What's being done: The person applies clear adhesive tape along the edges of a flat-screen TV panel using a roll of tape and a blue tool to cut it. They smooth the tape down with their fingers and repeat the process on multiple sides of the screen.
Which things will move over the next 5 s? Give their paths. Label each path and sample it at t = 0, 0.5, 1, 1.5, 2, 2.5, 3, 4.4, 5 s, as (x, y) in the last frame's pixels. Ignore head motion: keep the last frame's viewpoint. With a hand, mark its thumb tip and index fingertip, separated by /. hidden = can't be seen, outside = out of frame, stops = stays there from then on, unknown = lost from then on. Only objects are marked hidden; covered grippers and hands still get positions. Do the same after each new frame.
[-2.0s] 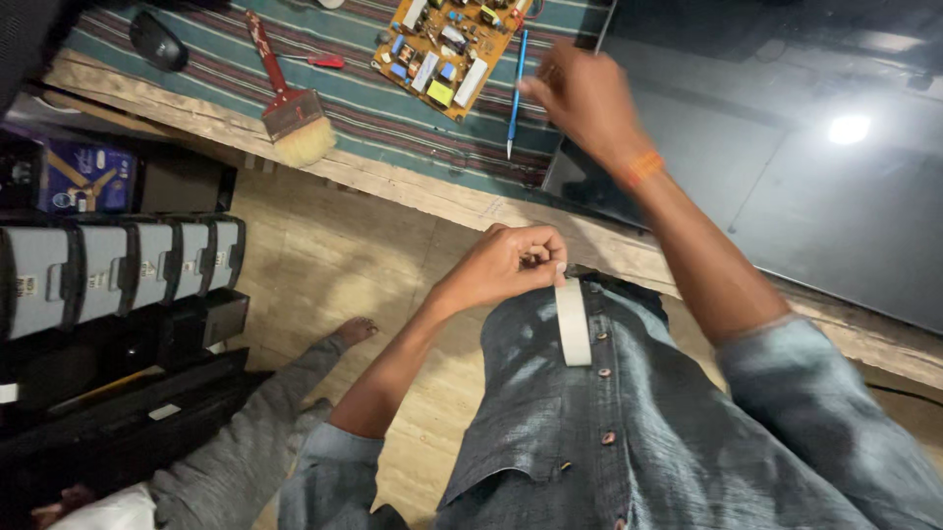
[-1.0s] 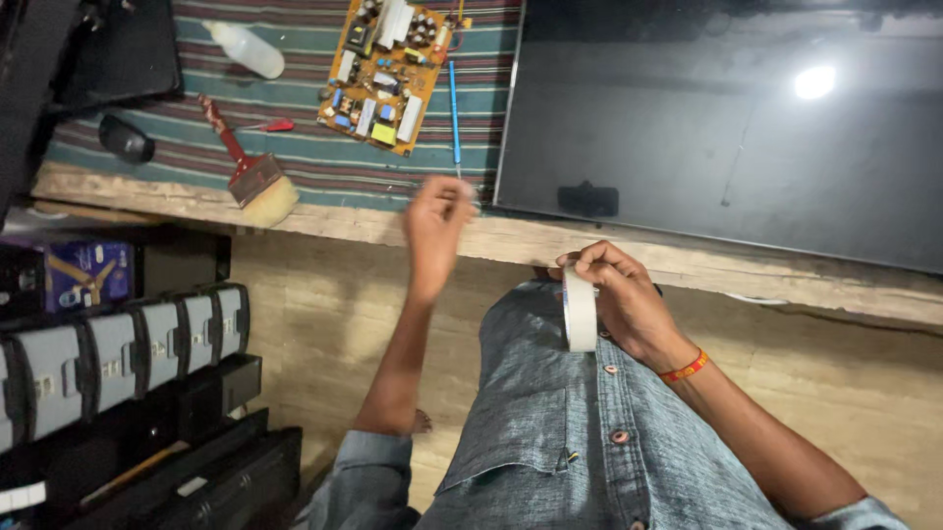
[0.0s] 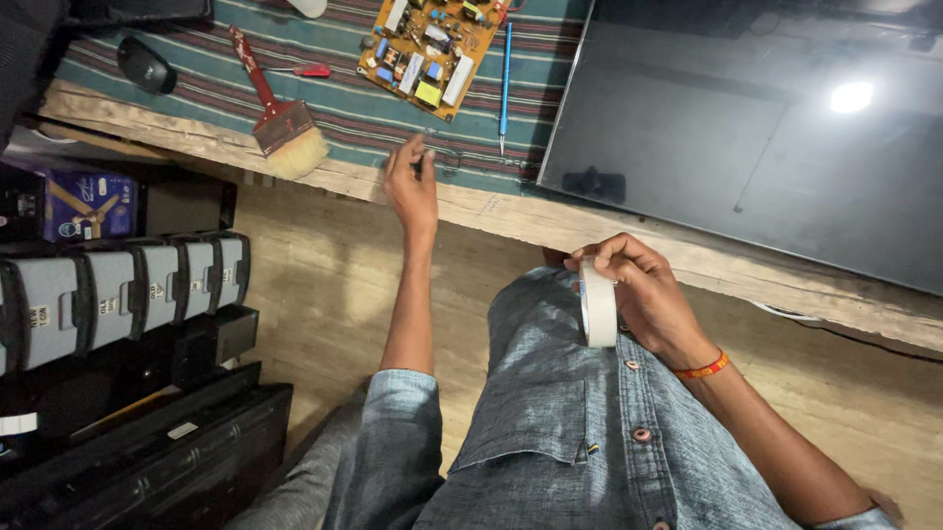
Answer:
roll of clear adhesive tape: (598, 302) (595, 309) (592, 309) (623, 287) (639, 268) stops
left hand: (428, 153)/(421, 136) (569, 269)/(570, 248) (566, 260)/(563, 257) (518, 242)/(524, 244) (528, 218)/(533, 220) (540, 220)/(540, 220) (544, 217)/(546, 218) (550, 214)/(546, 222) (602, 224)/(551, 196)
right hand: (601, 265)/(600, 264) (592, 270)/(590, 267) (608, 266)/(595, 241) (624, 330)/(634, 294) (650, 300)/(649, 263) (666, 309)/(667, 270) (667, 309)/(667, 269) (656, 300)/(652, 253) (659, 299)/(654, 252)

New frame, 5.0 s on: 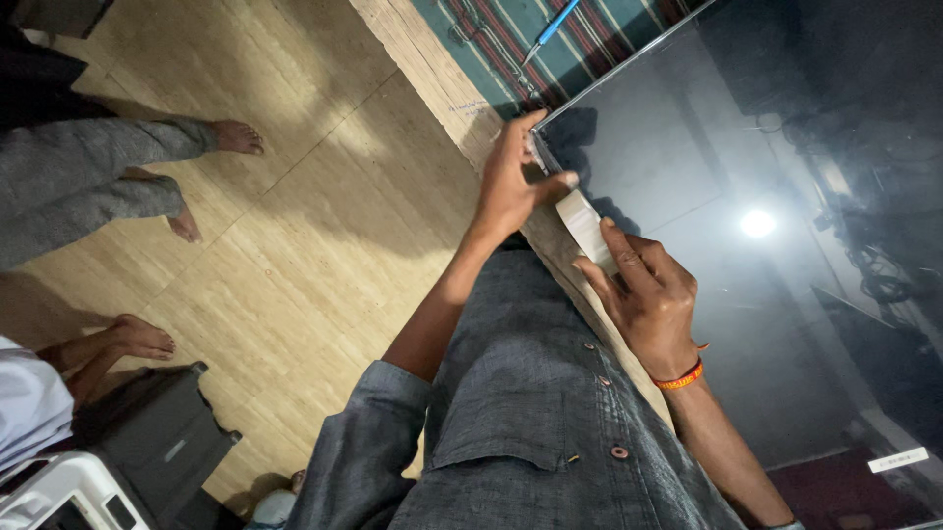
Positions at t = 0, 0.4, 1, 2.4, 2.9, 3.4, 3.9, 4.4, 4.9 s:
roll of clear adhesive tape: (586, 231) (587, 231) (613, 269) (611, 248) (613, 245) (617, 243) (616, 243) (618, 262) (649, 271)
left hand: (570, 173)/(542, 114) (567, 156)/(533, 109) (562, 162)/(556, 174) (556, 143)/(551, 154) (557, 144)/(554, 154) (599, 205)/(550, 150) (578, 167)/(568, 173) (579, 170)/(569, 177) (558, 113)/(549, 124)
right hand: (578, 269)/(604, 223) (578, 265)/(605, 219) (595, 300)/(628, 258) (596, 271)/(609, 237) (599, 268)/(613, 235) (604, 265)/(619, 232) (601, 264)/(617, 230) (600, 299)/(632, 257) (641, 307)/(677, 288)

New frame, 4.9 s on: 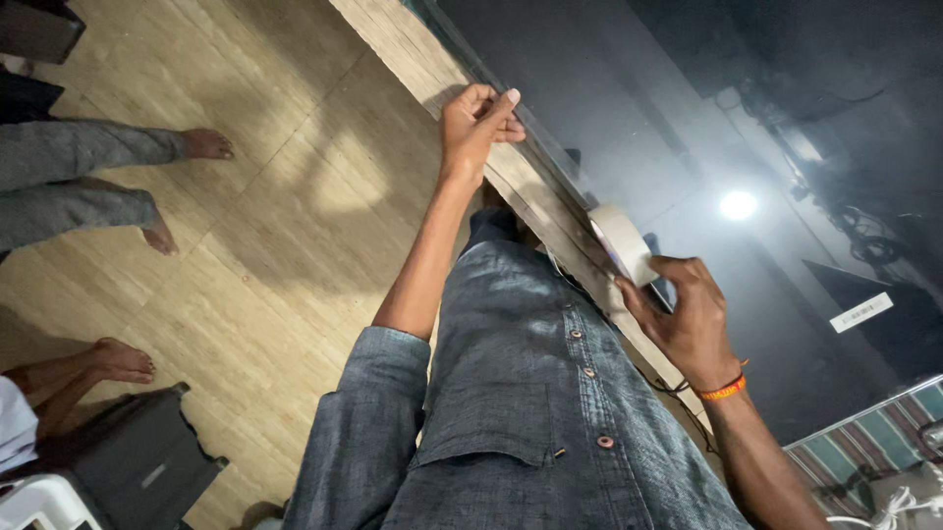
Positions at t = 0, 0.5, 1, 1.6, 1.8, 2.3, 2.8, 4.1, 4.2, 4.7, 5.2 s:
roll of clear adhesive tape: (623, 244) (602, 223) (609, 215) (610, 208) (611, 208) (611, 224) (617, 235) (605, 201) (604, 200) (610, 199) (614, 200)
left hand: (514, 93)/(507, 106) (513, 90)/(504, 101) (544, 104)/(505, 79) (566, 141)/(552, 156) (544, 115)/(553, 159) (590, 180)/(591, 186) (531, 107)/(531, 128) (532, 90)/(532, 117) (533, 89)/(532, 117) (587, 152)/(526, 99) (547, 107)/(551, 125)
right hand: (619, 281)/(652, 258) (598, 258)/(607, 219) (604, 252)/(614, 209) (611, 240)/(621, 202) (608, 239)/(618, 203) (603, 257)/(617, 204) (617, 273)/(638, 246) (595, 227)/(599, 183) (593, 226)/(598, 181) (595, 222)/(604, 178) (598, 221)/(607, 179)

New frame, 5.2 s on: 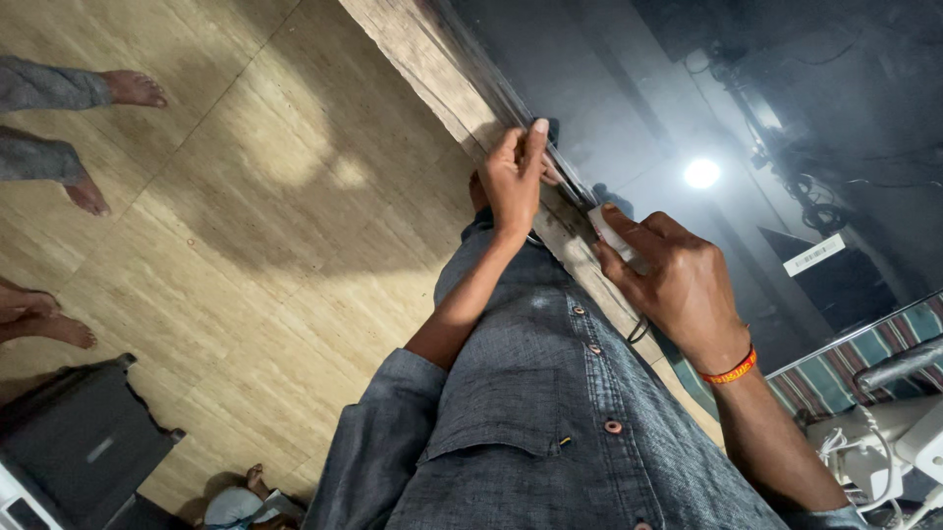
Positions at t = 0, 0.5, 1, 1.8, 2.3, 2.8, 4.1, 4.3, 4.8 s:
roll of clear adhesive tape: (613, 233) (614, 235) (643, 269) (631, 278) (629, 279) (631, 274) (657, 340) (648, 341) (652, 325)
left hand: (545, 134)/(548, 150) (580, 180)/(562, 189) (547, 132)/(533, 146) (548, 147)/(533, 161) (555, 149)/(540, 163) (594, 210)/(532, 152) (572, 210)/(565, 222) (564, 205)/(554, 217) (568, 204)/(560, 218)
right hand: (598, 253)/(607, 211) (591, 257)/(630, 212) (634, 308)/(671, 277) (623, 312)/(634, 273) (621, 312)/(633, 273) (624, 308)/(639, 266) (655, 380)/(685, 360) (642, 391)/(662, 367) (639, 363)/(649, 329)

